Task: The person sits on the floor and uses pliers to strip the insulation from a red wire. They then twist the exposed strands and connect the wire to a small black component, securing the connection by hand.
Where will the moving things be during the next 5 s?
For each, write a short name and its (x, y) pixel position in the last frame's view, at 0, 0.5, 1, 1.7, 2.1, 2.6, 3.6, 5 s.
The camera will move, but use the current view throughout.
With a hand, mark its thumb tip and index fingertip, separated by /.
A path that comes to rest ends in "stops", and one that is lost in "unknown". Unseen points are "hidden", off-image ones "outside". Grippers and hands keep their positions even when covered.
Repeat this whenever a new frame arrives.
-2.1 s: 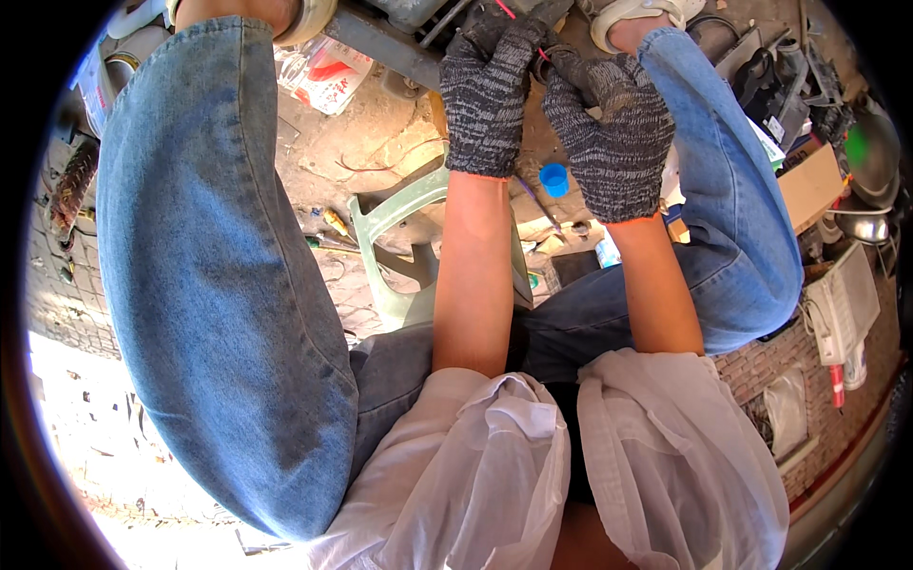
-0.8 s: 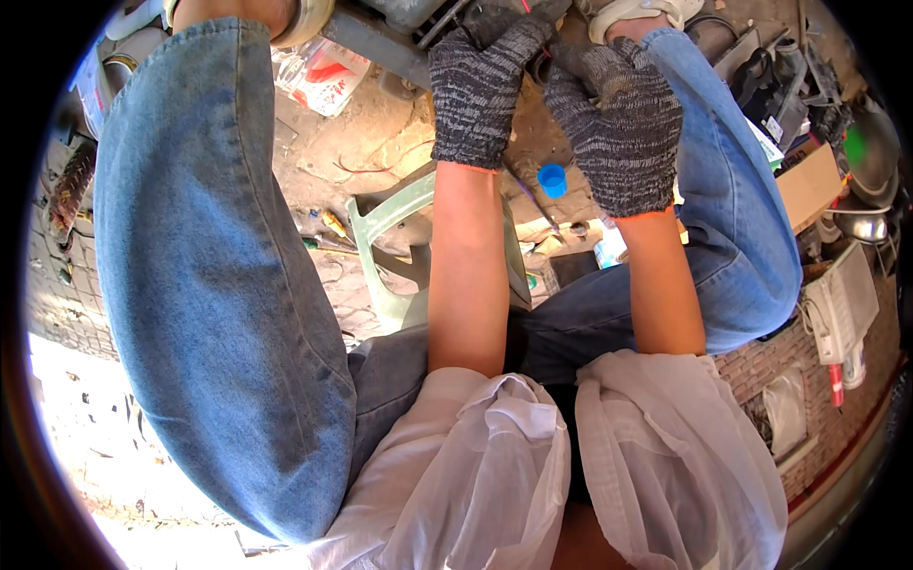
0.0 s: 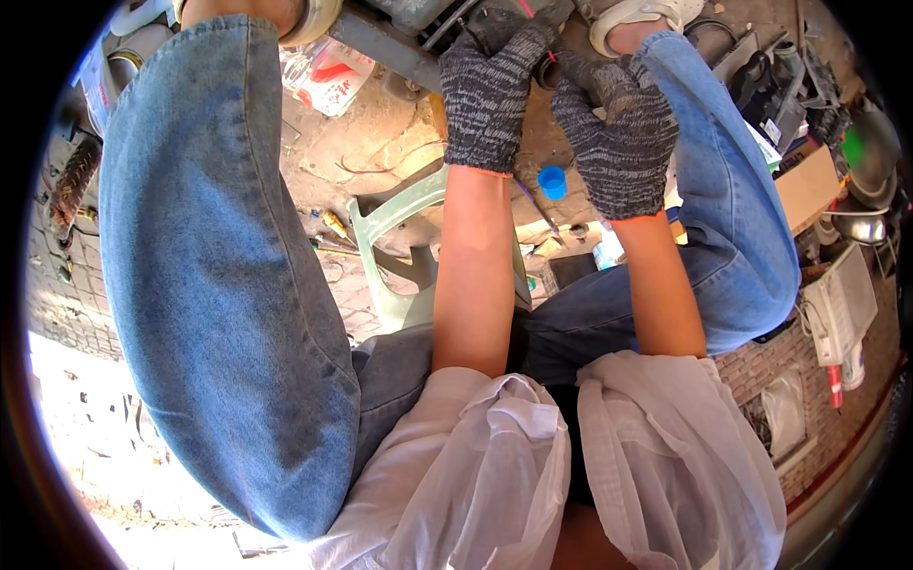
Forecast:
red wire: (526, 9) outside outside outside outside outside hidden hidden
small metal cutting tool: hidden hidden (586, 67) (686, 121) (612, 120) (546, 63) hidden hidden
left hand: (538, 32)/(538, 22) (526, 23)/(523, 20) (486, 0)/outside (560, 36)/(572, 11) (508, 86)/(502, 64) (501, 34)/(496, 17) (515, 37)/(515, 26) (515, 35)/(506, 25)
right hand: (566, 90)/(571, 71) (570, 94)/(574, 76) (592, 87)/(591, 68) (686, 153)/(674, 136) (615, 140)/(603, 132) (555, 86)/(562, 75) (551, 84)/(554, 68) (562, 90)/(569, 85)

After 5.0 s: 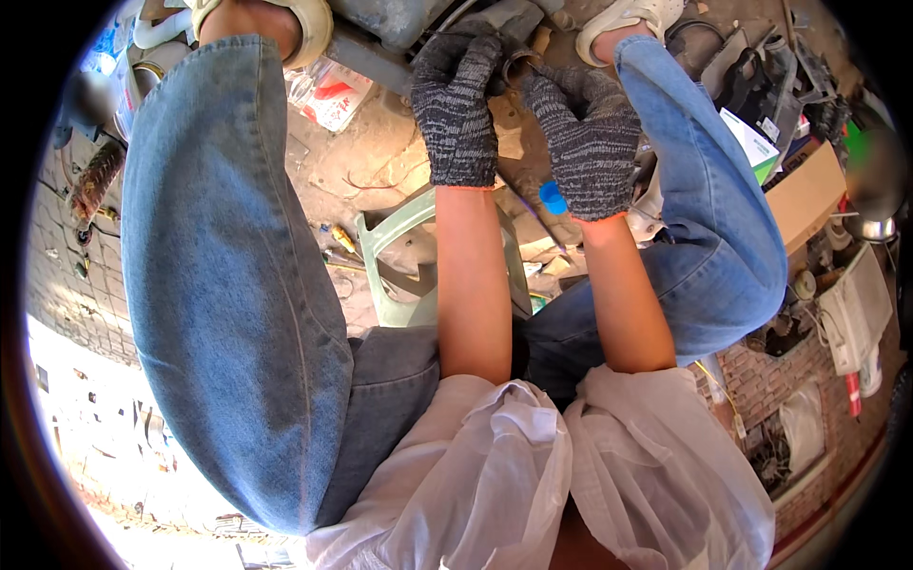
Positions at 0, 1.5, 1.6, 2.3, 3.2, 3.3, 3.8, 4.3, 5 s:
right hand: (538, 90)/(546, 87) (524, 79)/(533, 69) (523, 80)/(532, 69) (517, 80)/(527, 69) (514, 86)/(532, 73) (513, 86)/(535, 74) (512, 91)/(535, 78) (517, 90)/(532, 79) (503, 84)/(535, 79)

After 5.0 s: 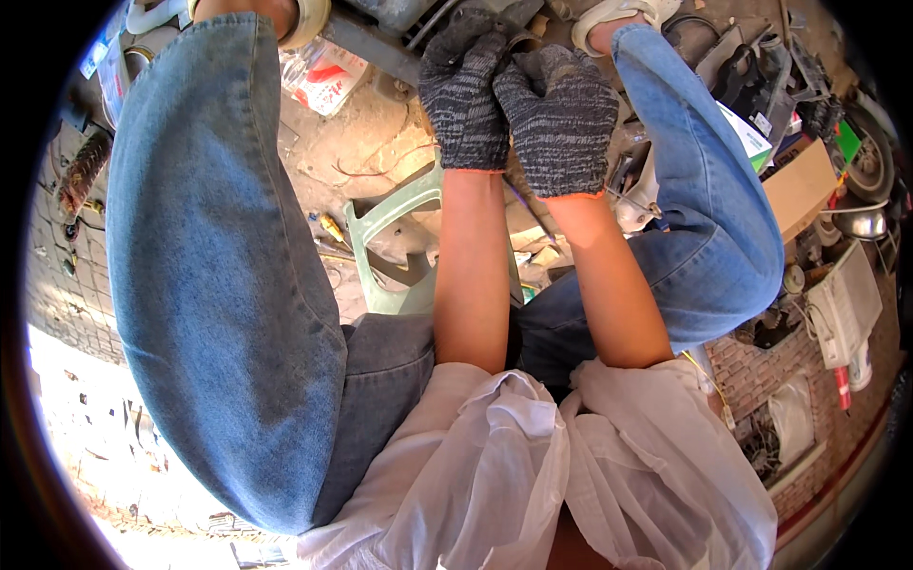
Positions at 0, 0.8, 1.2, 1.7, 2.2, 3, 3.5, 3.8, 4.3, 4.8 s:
right hand: (496, 69)/(529, 64) (504, 80)/(524, 66) (503, 71)/(525, 70) (499, 76)/(526, 70) (516, 89)/(524, 73) (511, 80)/(518, 72) (510, 79)/(519, 72) (507, 80)/(516, 74) (498, 77)/(520, 69) (504, 82)/(532, 70)

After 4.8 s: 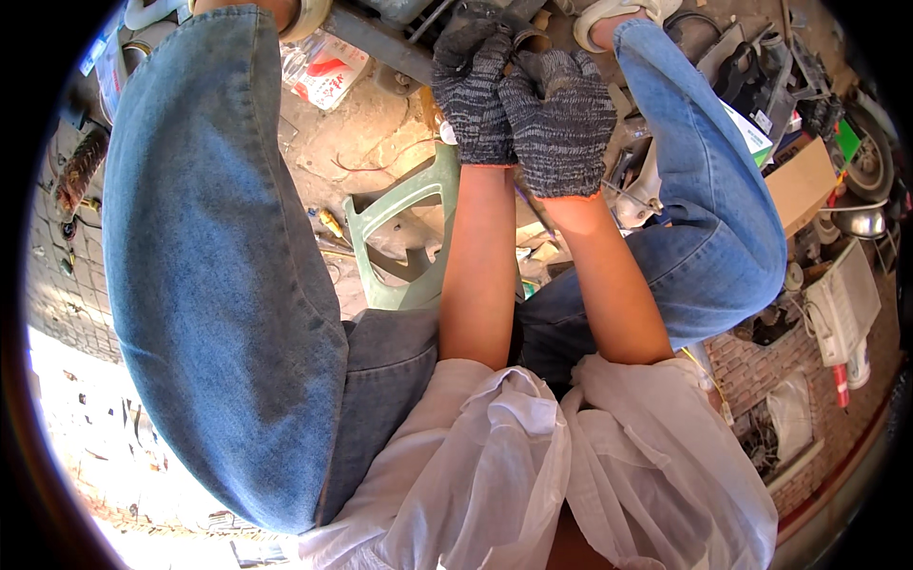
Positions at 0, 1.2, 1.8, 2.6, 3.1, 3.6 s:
small metal cutting tool: hidden hidden (765, 417) (739, 429) (721, 446) (681, 439)
short black wire: hidden (607, 126) (628, 400) (639, 448) (640, 456) (633, 430)
left hand: (498, 41)/(484, 27) (575, 93)/(563, 54) (599, 392)/(616, 343) (614, 480)/(628, 449) (607, 474)/(614, 455) (603, 444)/(613, 413)
right hand: (509, 76)/(536, 63) (644, 137)/(631, 104) (706, 423)/(732, 406) (691, 440)/(708, 407) (666, 459)/(671, 427) (633, 450)/(639, 430)

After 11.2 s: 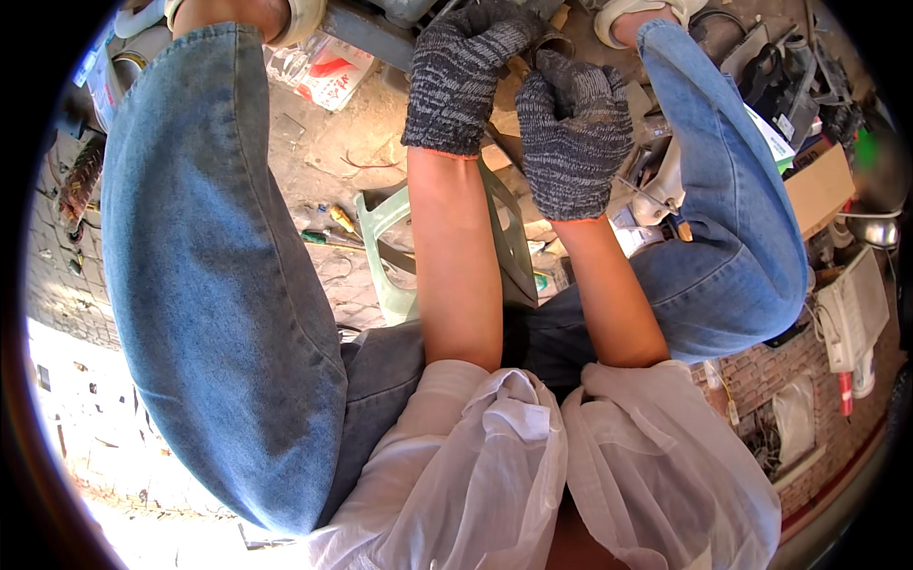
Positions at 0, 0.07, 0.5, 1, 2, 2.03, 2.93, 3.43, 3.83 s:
right hand: (533, 80)/(543, 66) (532, 81)/(542, 65) (529, 83)/(541, 71) (528, 96)/(538, 78) (532, 90)/(539, 74) (531, 90)/(539, 74) (528, 93)/(537, 72) (528, 127)/(535, 110) (556, 107)/(569, 94)

